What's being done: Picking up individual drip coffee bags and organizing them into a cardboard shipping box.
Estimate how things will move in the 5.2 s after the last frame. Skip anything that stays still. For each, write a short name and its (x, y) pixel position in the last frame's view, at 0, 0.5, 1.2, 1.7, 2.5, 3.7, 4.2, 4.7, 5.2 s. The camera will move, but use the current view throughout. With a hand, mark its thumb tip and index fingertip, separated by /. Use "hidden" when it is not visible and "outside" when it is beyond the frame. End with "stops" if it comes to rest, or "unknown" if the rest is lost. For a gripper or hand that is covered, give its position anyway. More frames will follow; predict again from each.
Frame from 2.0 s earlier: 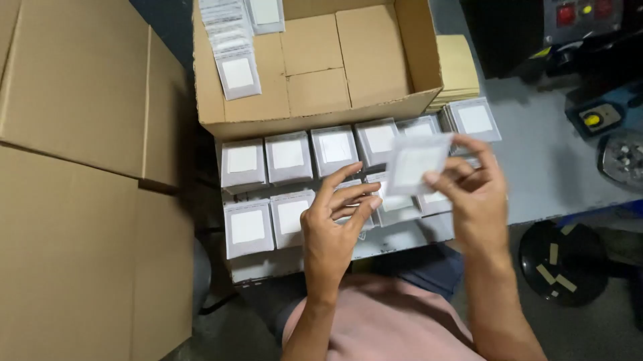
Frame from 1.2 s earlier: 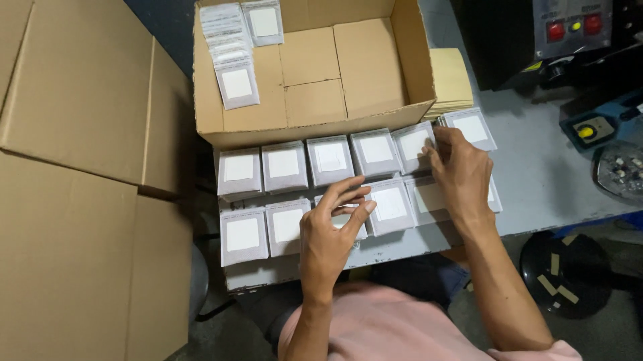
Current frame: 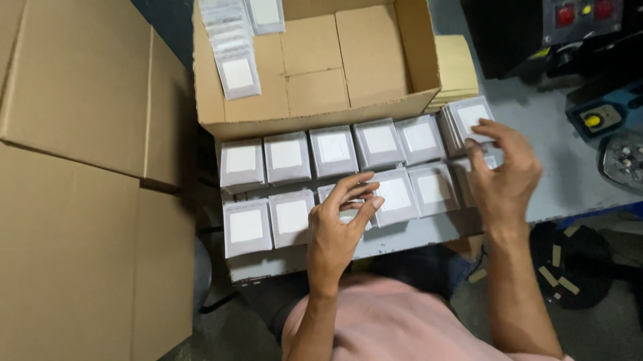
white drip coffee bag: (265, 11) (265, 11) (265, 11) (265, 11) (265, 11) (298, 90) (310, 159) (328, 183) (330, 169)
left hand: (382, 199)/(373, 175) (379, 203)/(370, 180) (362, 216)/(347, 181) (272, 103)/(264, 81) (248, 65)/(245, 39) (272, 80)/(268, 73) (266, 149)/(280, 152) (287, 179)/(299, 180) (311, 188)/(306, 172)
right hand: (469, 143)/(477, 128) (449, 140)/(506, 104) (468, 120)/(532, 88) (396, 71)/(429, 10) (287, 39)/(289, 19) (310, 98)/(312, 84) (327, 177)/(327, 185) (335, 191)/(337, 183) (339, 174)/(341, 170)

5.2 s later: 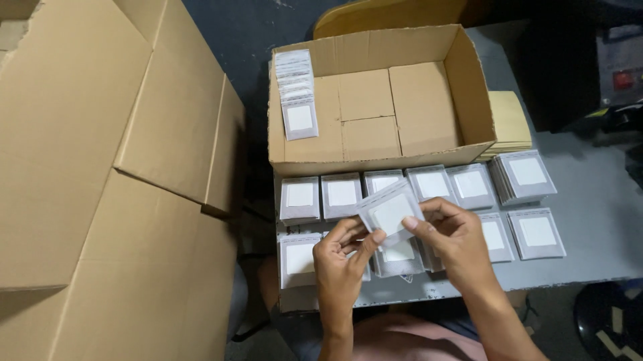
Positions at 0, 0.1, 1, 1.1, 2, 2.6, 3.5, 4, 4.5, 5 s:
white drip coffee bag: (392, 214) (391, 216) (396, 238) (395, 239) (394, 245) (394, 236) (397, 220) (405, 218) (503, 173) (485, 187)
left hand: (384, 234)/(374, 216) (381, 232)/(376, 219) (384, 225)/(383, 228) (386, 225)/(383, 221) (377, 219)/(384, 222) (367, 217)/(364, 210) (388, 232)/(360, 205) (399, 232)/(367, 203) (399, 231)/(401, 227) (381, 234)/(359, 212)
right hand: (407, 221)/(406, 217) (399, 227)/(402, 208) (401, 222)/(409, 181) (399, 221)/(407, 185) (404, 216)/(410, 189) (390, 243)/(391, 194) (391, 246)/(393, 205) (402, 237)/(408, 197) (512, 187)/(527, 168) (500, 193)/(505, 169)

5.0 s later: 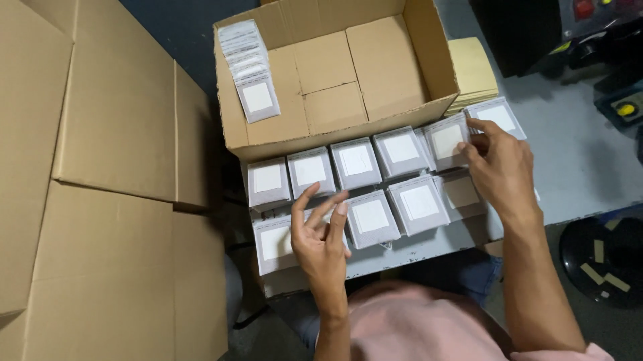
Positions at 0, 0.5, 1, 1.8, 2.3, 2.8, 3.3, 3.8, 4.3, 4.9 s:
left hand: (341, 206)/(318, 187) (345, 206)/(314, 182) (354, 206)/(320, 180) (360, 206)/(328, 178) (361, 203)/(337, 180) (373, 206)/(361, 184) (371, 207)/(360, 188) (368, 208)/(357, 189) (305, 212)/(297, 189) (262, 127)/(261, 103)
right hand: (465, 145)/(467, 119) (456, 138)/(463, 143) (434, 168)/(434, 142) (436, 173)/(437, 145) (450, 168)/(450, 145) (443, 167)/(441, 145) (419, 163)/(426, 145) (411, 164)/(420, 147) (419, 160)/(420, 137) (326, 122)/(320, 108)

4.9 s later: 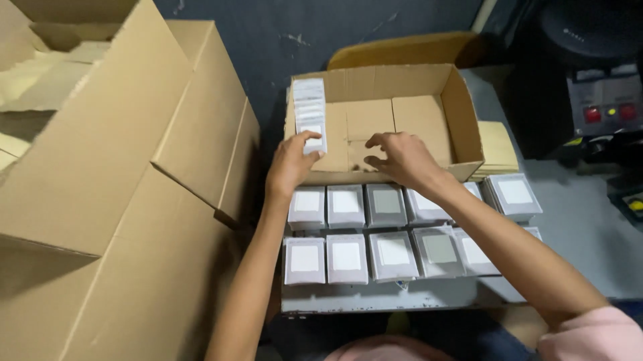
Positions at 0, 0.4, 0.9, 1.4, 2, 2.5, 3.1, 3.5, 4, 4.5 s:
white drip coffee bag: (312, 137) (312, 137) (313, 136) (309, 127) (373, 183) (382, 220) (396, 240) (419, 219) (372, 233) (361, 229)
left hand: (319, 155)/(322, 137) (316, 152)/(322, 134) (312, 132)/(313, 110) (298, 120)/(295, 102) (369, 174)/(363, 167) (361, 202)/(371, 214) (388, 244)/(382, 249) (396, 257)/(389, 253) (364, 227)/(360, 246) (350, 224)/(351, 239)
right hand: (372, 160)/(369, 149) (336, 149)/(333, 126) (324, 132)/(326, 130) (321, 129)/(322, 127) (375, 173)/(380, 176) (399, 196)/(389, 197) (436, 207)/(438, 203) (423, 215)/(417, 210) (390, 234)/(391, 250) (383, 241)/(379, 248)

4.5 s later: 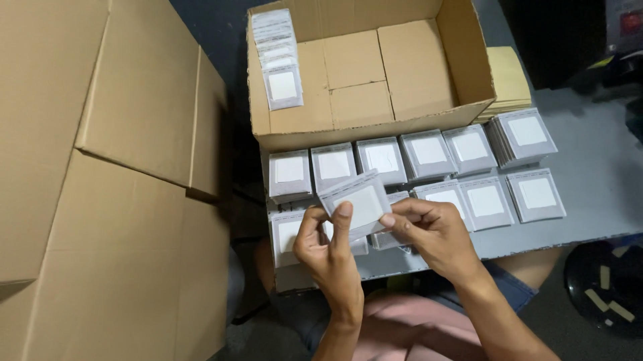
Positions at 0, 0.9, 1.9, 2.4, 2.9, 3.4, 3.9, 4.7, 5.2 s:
white drip coffee bag: (358, 207) (363, 209) (431, 205) (407, 222) (386, 228) (385, 223) (406, 211) (434, 222) (447, 218)
left hand: (344, 205)/(347, 222) (349, 209)/(351, 199) (371, 220)/(393, 240) (394, 233)/(392, 254) (374, 220)/(372, 219) (380, 230)/(369, 221) (410, 252)/(382, 228) (425, 241)/(398, 220) (448, 243)/(437, 247)
right hand: (385, 217)/(381, 224) (433, 196)/(441, 220) (446, 204)/(458, 210) (440, 210)/(433, 168) (406, 243)/(399, 202) (403, 225)/(399, 223) (414, 213)/(421, 216) (443, 214)/(451, 221) (454, 210)/(457, 210)

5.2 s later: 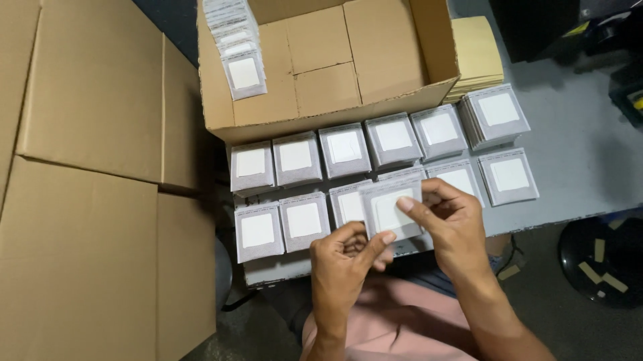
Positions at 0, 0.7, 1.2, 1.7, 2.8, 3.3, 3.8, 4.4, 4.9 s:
white drip coffee bag: (393, 210) (399, 207) (468, 130) (438, 133) stops
left hand: (392, 236)/(384, 240) (397, 238)/(374, 207) (365, 242)/(368, 238) (364, 250)/(367, 239) (368, 242)/(369, 233) (369, 235)/(371, 229) (370, 234)/(372, 228) (241, 193)/(218, 164) (239, 107)/(239, 89)
right hand: (401, 201)/(406, 200) (411, 202)/(415, 199) (486, 124)/(494, 105) (454, 124)/(464, 99) (436, 163)/(434, 141) (450, 160)/(444, 141) (450, 161)/(439, 147) (442, 138)/(433, 120) (314, 122)/(304, 110)

